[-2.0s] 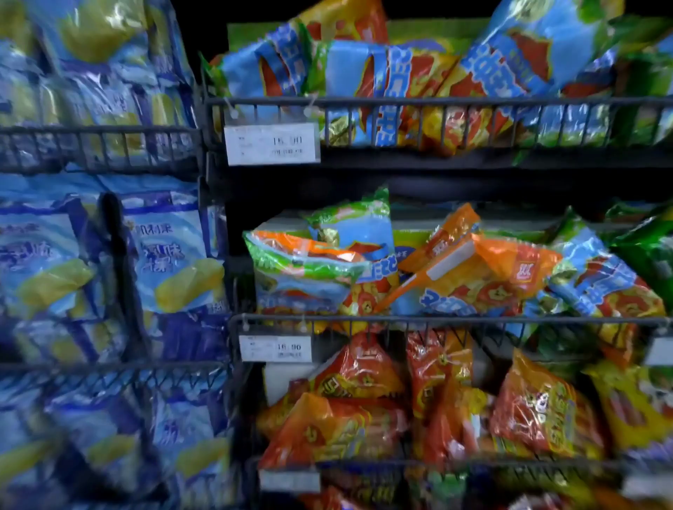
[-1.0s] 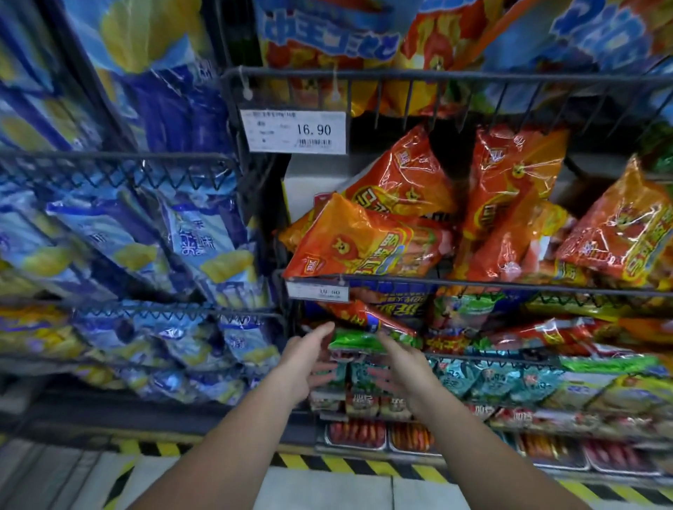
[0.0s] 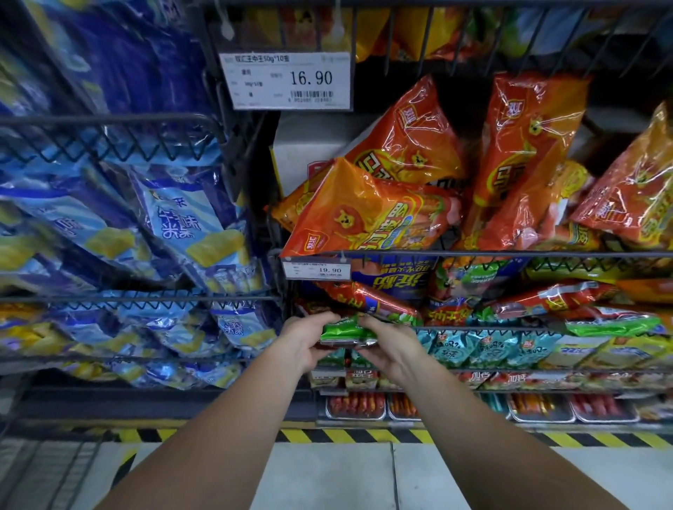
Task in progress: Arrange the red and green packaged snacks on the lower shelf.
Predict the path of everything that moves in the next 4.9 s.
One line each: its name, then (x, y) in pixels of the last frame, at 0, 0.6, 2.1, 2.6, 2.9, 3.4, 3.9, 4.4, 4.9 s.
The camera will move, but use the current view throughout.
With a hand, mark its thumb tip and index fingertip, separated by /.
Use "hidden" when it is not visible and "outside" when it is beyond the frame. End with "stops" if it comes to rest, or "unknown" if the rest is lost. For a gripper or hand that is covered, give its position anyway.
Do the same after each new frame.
red and green sausage pack: (345, 332) (334, 361) (312, 382) (296, 377) (294, 375) (294, 367) (316, 339) (344, 298) (344, 300)
red and green sausage pack: (373, 302) (373, 302) (341, 312) (331, 310) (330, 310) (351, 303) (390, 296) (422, 290) (419, 289)
left hand: (345, 320)/(334, 322) (329, 354)/(327, 347) (322, 398)/(299, 367) (305, 390)/(281, 364) (302, 388)/(277, 363) (302, 385)/(276, 353) (322, 362)/(298, 327) (349, 322)/(334, 298) (337, 312)/(329, 298)
right hand: (353, 320)/(362, 322) (341, 359)/(357, 347) (361, 327)/(360, 288) (344, 329)/(343, 289) (346, 323)/(341, 291) (369, 308)/(371, 280) (404, 308)/(407, 288) (418, 308)/(423, 286) (413, 308)/(419, 285)

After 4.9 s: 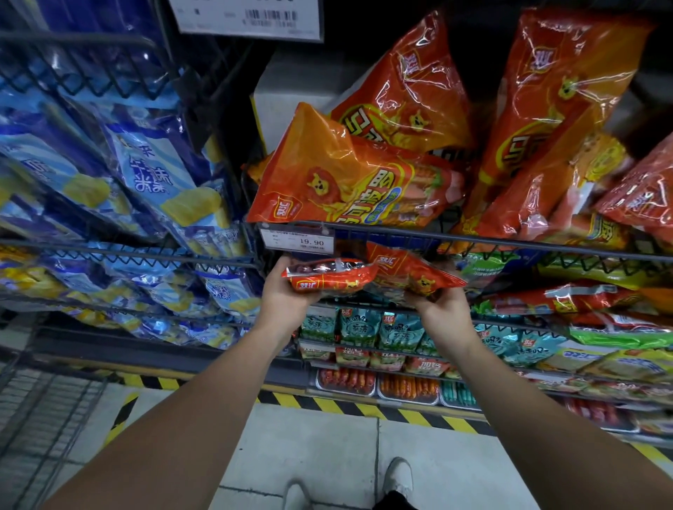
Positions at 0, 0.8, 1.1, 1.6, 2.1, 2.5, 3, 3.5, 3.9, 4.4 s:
red and green sausage pack: (328, 277) (327, 266) (324, 268) (322, 264) stops
red and green sausage pack: (410, 273) (390, 266) (385, 266) stops
red and green sausage pack: (482, 269) (482, 269) (482, 269) (482, 269) (482, 269) (482, 269) (482, 269) (470, 281) (470, 295) (459, 347)
left hand: (319, 289)/(311, 273) (309, 247)/(293, 244) (297, 247)/(296, 242) (297, 250)/(294, 245) (307, 259)/(295, 271) (342, 290)/(326, 291) (441, 305)/(420, 287) (448, 317)/(417, 300) (441, 313)/(410, 289) (462, 298)/(449, 329)
right hand: (402, 293)/(412, 269) (397, 278)/(405, 259) (396, 272)/(409, 254) (396, 270)/(409, 255) (400, 285)/(409, 284) (440, 318)/(458, 303) (489, 294)/(507, 279) (465, 274)/(510, 254) (464, 294)/(479, 274) (466, 366)/(480, 341)

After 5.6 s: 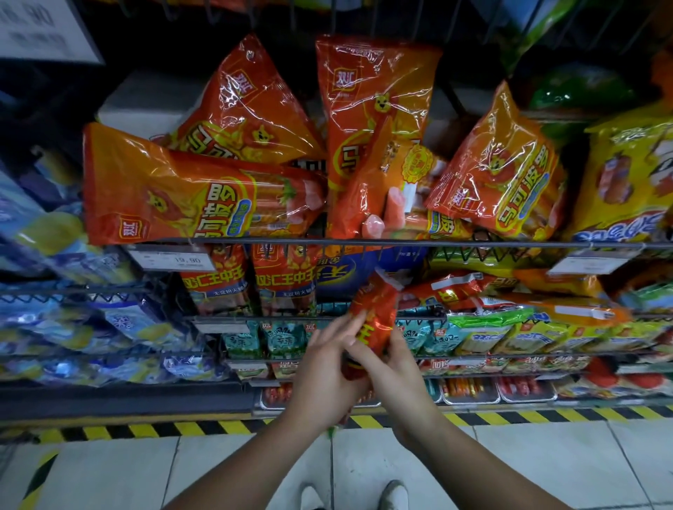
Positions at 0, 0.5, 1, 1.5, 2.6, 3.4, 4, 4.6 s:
red and green sausage pack: (370, 321) (362, 332) (346, 327) (333, 296) (335, 277) (341, 275) stops
left hand: (376, 366)/(369, 307) (333, 331)/(322, 293) (340, 360)/(331, 330) (334, 315)/(317, 291) (339, 290)/(319, 286) (338, 294)/(335, 301) (355, 311)/(350, 309) (433, 304)/(426, 267)
right hand: (345, 339)/(360, 316) (373, 321)/(377, 307) (366, 311)/(368, 296) (346, 297)/(355, 256) (351, 284)/(356, 250) (359, 281)/(363, 270) (436, 301)/(442, 282) (491, 331)/(507, 276)

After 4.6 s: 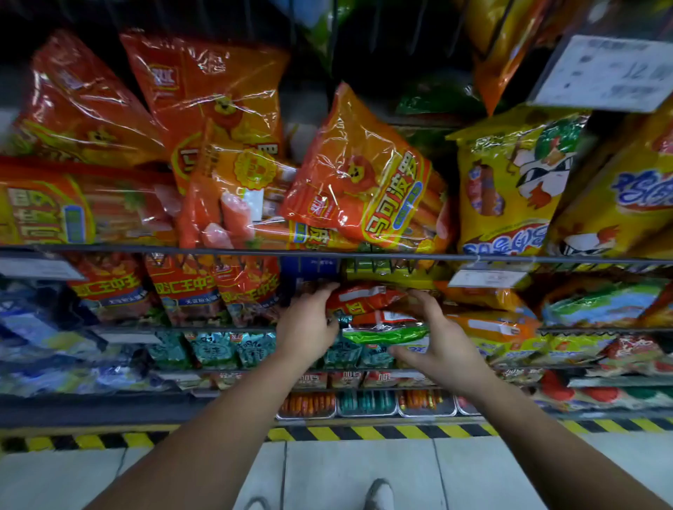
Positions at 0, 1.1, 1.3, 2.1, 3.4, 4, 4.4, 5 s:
red and green sausage pack: (363, 301) (342, 286) (337, 285) (330, 284) (340, 289) (351, 286) (332, 283) (332, 283)
red and green sausage pack: (385, 328) (399, 303) (398, 300) (398, 296) (402, 293) (414, 307) (401, 334) (369, 342)
left hand: (340, 316)/(336, 277) (322, 302)/(309, 291) (320, 303)/(305, 293) (321, 289)/(307, 284) (315, 315)/(298, 304) (356, 331)/(342, 310) (368, 376)/(356, 341) (336, 352)/(325, 328)
right hand: (388, 346)/(413, 288) (404, 308)/(409, 312) (402, 302)/(415, 314) (405, 294)/(436, 310) (412, 286)/(438, 312) (425, 319)/(442, 336) (434, 330)/(430, 340) (403, 353)/(386, 362)

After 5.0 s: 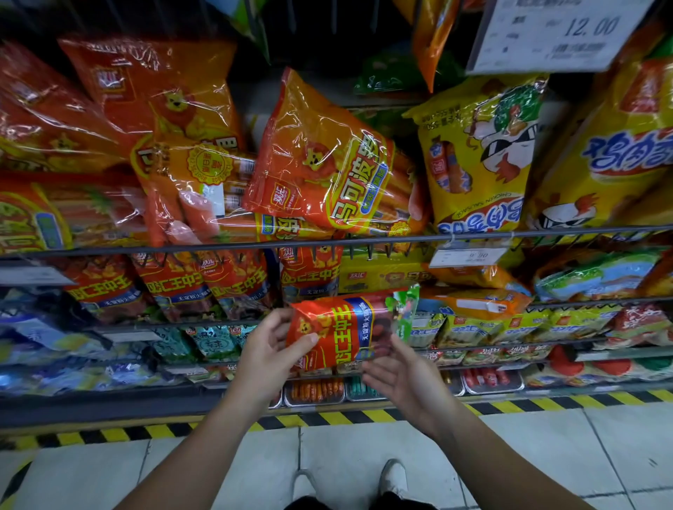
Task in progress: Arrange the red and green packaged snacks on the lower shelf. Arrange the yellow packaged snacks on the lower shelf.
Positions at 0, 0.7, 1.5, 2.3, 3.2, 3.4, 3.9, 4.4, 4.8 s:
red and green sausage pack: (352, 327) (366, 308) (356, 278) (367, 277) stops
orange-yellow and blue snack pack: (482, 304) (482, 304) (482, 304) (482, 304) (479, 301) (476, 305) (482, 308) (480, 305) (464, 297)
orange-yellow and blue snack pack: (478, 279) (478, 279) (478, 279) (478, 279) (478, 279) (478, 279) (482, 277) (463, 272) (484, 268)
left hand: (318, 338)/(308, 316) (359, 320)/(362, 286) (337, 280)/(331, 271) (359, 300)/(358, 297) (441, 315)/(431, 294) (451, 320)/(437, 290) (475, 320)/(457, 287) (465, 315)/(456, 289) (453, 314)/(443, 295)
right hand: (389, 336)/(374, 346) (384, 318)/(385, 281) (381, 287)/(384, 289) (402, 306)/(407, 285) (509, 321)/(504, 309) (507, 323)/(512, 295) (492, 280)/(502, 271) (473, 276)/(478, 257) (502, 275)/(507, 274)

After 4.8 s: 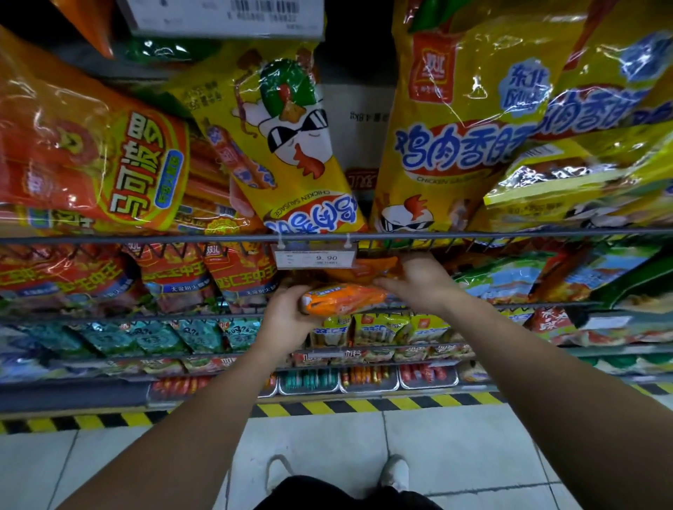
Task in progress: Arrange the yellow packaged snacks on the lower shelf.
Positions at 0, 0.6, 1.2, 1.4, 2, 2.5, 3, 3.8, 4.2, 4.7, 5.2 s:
orange-yellow and blue snack pack: (342, 300) (312, 284) stops
orange-yellow and blue snack pack: (366, 269) (385, 275) (376, 278) (375, 278) (375, 272) stops
blue, green and orange snack pack: (482, 282) (482, 282) (482, 282) (482, 282) (482, 282) (482, 282) (453, 285) (457, 285) (448, 287) (430, 285) (413, 288)
blue, green and orange snack pack: (517, 276) (517, 276) (517, 276) (517, 276) (517, 276) (517, 276) (513, 273) (514, 271) (531, 273) (545, 275) (564, 278)
left hand: (329, 317)/(325, 296) (316, 291)/(312, 283) (312, 286)/(290, 292) (311, 284)/(292, 291) (302, 297)/(287, 279) (374, 330)/(365, 300) (459, 307)/(434, 260) (475, 295)/(450, 253) (464, 296)/(433, 254) (436, 289)/(406, 268) (410, 285)/(389, 279)
right hand: (374, 279)/(383, 277) (397, 272)/(428, 283) (389, 265)/(390, 260) (393, 264)/(393, 249) (401, 285)/(411, 264) (465, 321)/(472, 296) (480, 304)/(501, 271) (496, 307)/(505, 273) (520, 302)/(526, 256) (535, 299)/(552, 254) (506, 311)/(516, 298)

